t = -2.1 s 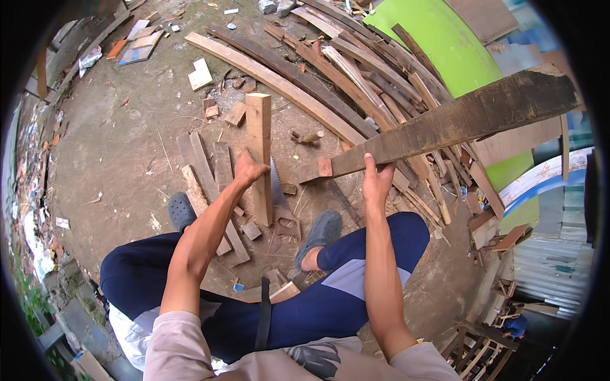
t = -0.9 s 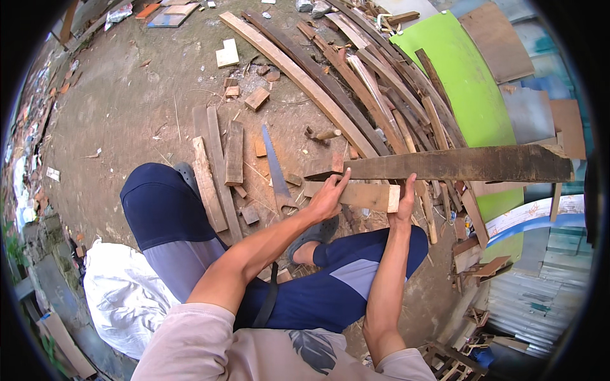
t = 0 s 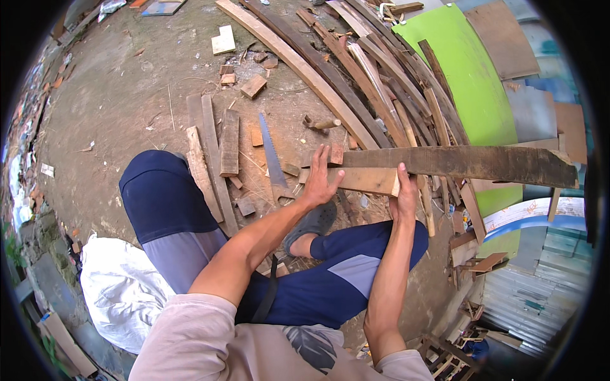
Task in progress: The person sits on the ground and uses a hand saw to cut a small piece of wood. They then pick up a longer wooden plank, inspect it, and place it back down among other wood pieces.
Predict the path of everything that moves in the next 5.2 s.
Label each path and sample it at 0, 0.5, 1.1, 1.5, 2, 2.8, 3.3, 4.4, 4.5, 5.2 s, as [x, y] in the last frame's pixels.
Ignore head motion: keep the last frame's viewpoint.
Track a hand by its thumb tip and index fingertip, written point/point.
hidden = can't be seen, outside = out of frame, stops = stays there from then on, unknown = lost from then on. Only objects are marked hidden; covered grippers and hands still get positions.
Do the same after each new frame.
short pale wooden beam: [350, 180] [350, 175] [349, 173] [350, 175] [348, 177] [352, 187] [355, 189] [358, 185] stops
long dark wooden plank: [438, 161] [441, 151] [441, 145] [439, 147] [443, 152] [437, 171] [434, 176] [440, 170] stops
left hand: [343, 172]/[326, 144] [337, 153]/[320, 148] [336, 154]/[317, 154] [336, 154]/[318, 154] [317, 147]/[319, 166] [325, 150]/[340, 165] [328, 149]/[340, 164] [322, 155]/[340, 172] [322, 155]/[340, 172] [327, 154]/[305, 162]
right hand: [401, 164]/[404, 156] [391, 157]/[398, 151] [390, 152]/[394, 147] [394, 152]/[395, 150] [394, 155]/[395, 152] [400, 168]/[401, 165] [407, 175]/[407, 170] [427, 170]/[414, 164] stops

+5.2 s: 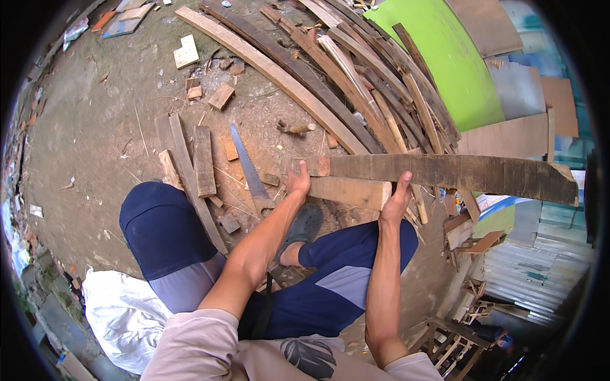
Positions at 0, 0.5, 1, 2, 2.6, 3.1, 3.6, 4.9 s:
short pale wooden beam: [343, 191] [342, 188] [341, 185] [339, 183] [340, 183] [340, 182] [341, 182] [210, 171]
long dark wooden plank: [429, 170] [433, 164] [425, 156] [424, 154] [425, 157] [423, 152] [425, 156] [292, 143]
short dark wood offcut with reddish end: [311, 166] [309, 164] [266, 179] [210, 154] [219, 154] [248, 140] [265, 99] [265, 99]
short dark wood offcut: [204, 161] [204, 161] [204, 161] [204, 161] [218, 176] [255, 164] [246, 117] [246, 117]
left hand: [305, 158]/[285, 168] [327, 161]/[302, 151] [257, 182]/[245, 186] [208, 172]/[188, 172] [219, 167]/[220, 179] [246, 150]/[249, 161] [282, 157]/[266, 161] [187, 147]/[185, 143]
right hand: [410, 173]/[394, 164] [408, 168]/[395, 160] [412, 163]/[396, 156] [410, 160]/[395, 155] [413, 161]/[398, 155] [407, 157]/[396, 153] [411, 161]/[399, 157] [339, 155]/[316, 141]

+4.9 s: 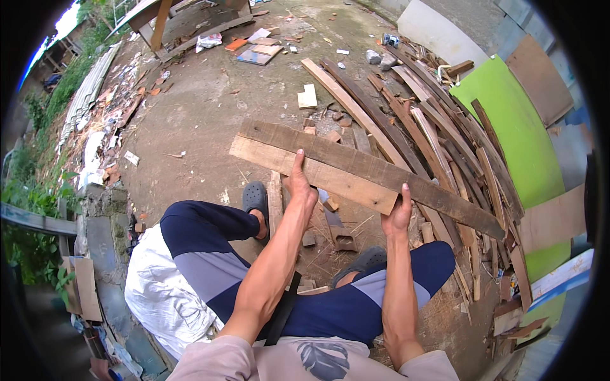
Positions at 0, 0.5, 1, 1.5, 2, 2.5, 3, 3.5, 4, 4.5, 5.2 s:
short pale wooden beam: [315, 174] [261, 188] [291, 215] [286, 212] [285, 214] [284, 213] [281, 215] [292, 196] stops
long dark wooden plank: [376, 171] [324, 180] [336, 214] [328, 207] [325, 209] [322, 206] [350, 212] stops
left hand: [304, 152]/[300, 153] [250, 170]/[247, 174] [286, 200]/[278, 206] [281, 196]/[283, 210] [281, 197]/[288, 219] [273, 199]/[258, 219] [256, 197]/[253, 205] [247, 176]/[233, 181] [248, 170]/[237, 178] stops
right hand: [407, 185]/[394, 176] [349, 184]/[333, 182] [356, 215]/[341, 221] [348, 211]/[334, 215] [341, 217]/[338, 224] [324, 235]/[332, 216] [331, 236]/[332, 217] [337, 226]/[340, 206] [333, 224]/[333, 202] stops

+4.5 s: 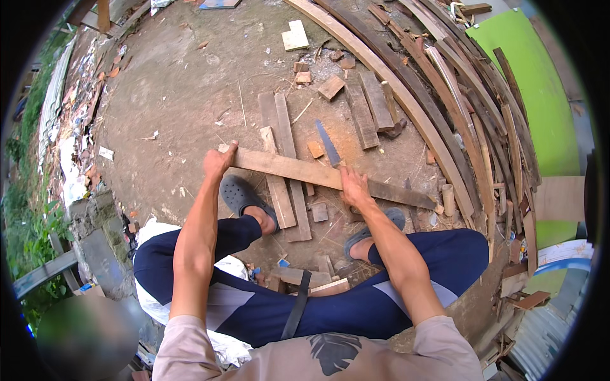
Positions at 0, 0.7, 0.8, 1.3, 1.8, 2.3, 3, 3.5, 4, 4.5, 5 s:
machete with wooden handle: [413, 214] [413, 214] [413, 214] [413, 214] [413, 214] [413, 214] [413, 214] [410, 216] [426, 239] [451, 227] [367, 147]
left hand: [236, 143]/[218, 161] [236, 142]/[222, 158] [236, 141]/[218, 150] [319, 184]/[316, 148] [326, 188]/[332, 167] [324, 185]/[334, 157] [301, 208]/[304, 175] [323, 191]/[328, 159] [322, 185]/[330, 167] [310, 145]/[290, 125] [237, 146]/[225, 149]
right hand: [345, 192]/[340, 168] [340, 192]/[340, 166] [339, 192]/[344, 165] [381, 203]/[382, 204] [387, 224]/[385, 223] [374, 220]/[376, 220] [408, 228]/[417, 224] [406, 242]/[413, 237] [432, 274]/[434, 273] [468, 251]/[471, 248] [361, 181]/[374, 174]

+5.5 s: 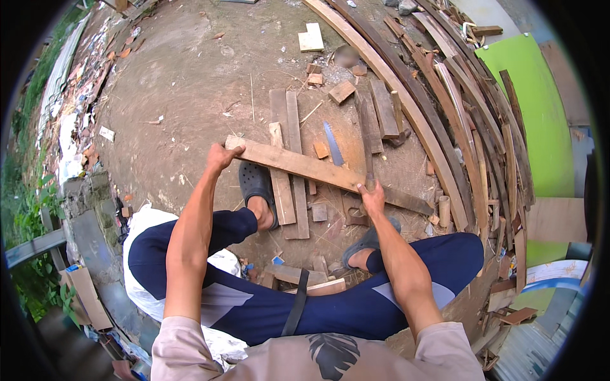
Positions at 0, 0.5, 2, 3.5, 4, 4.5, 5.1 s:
short pale wooden beam: [295, 164] [291, 164] [285, 163] [264, 147] [280, 194] [334, 217] [363, 237]
machete with wooden handle: [367, 148] [361, 149] [371, 231] [420, 204] [441, 233] [431, 253] [426, 249]
left hand: [243, 149]/[231, 149] [241, 145]/[222, 135] [319, 181]/[337, 162] [305, 174]/[326, 146] [327, 229]/[347, 205] [381, 249]/[401, 220] [400, 256]/[411, 218]
right hand: [358, 185]/[372, 180] [351, 184]/[363, 178] [344, 265]/[350, 261] [405, 229]/[411, 236] [423, 237]/[418, 244] [418, 245]/[419, 249] [410, 237]/[415, 240]

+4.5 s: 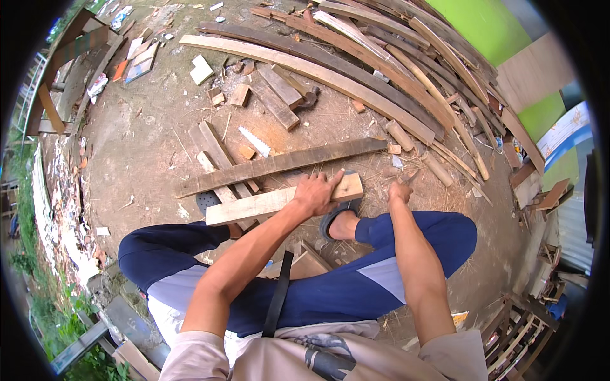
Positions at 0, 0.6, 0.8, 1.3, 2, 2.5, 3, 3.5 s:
short pale wooden beam: [284, 201] [315, 204] [319, 186] [275, 165] [329, 138] [328, 135] [331, 134] [309, 148]
long dark wooden plank: [280, 163] [280, 163] [280, 163] [280, 163] [276, 165] [258, 179] [218, 186] [233, 170]
machete with wooden handle: [408, 183] [401, 182] [393, 177] stops
left hand: [337, 206]/[341, 169] [351, 203]/[340, 161] [337, 186]/[315, 148] [250, 134]/[234, 141] [274, 182]/[268, 162] [262, 195]/[251, 176] [213, 215]/[195, 198] [227, 203]/[210, 187]
right hand: [394, 183]/[400, 186] [382, 179]/[392, 180] [350, 188]/[353, 175] [294, 186]/[297, 165] [332, 144]/[334, 140] [309, 207]/[310, 195] [328, 150]/[329, 135] [322, 155]/[326, 143]

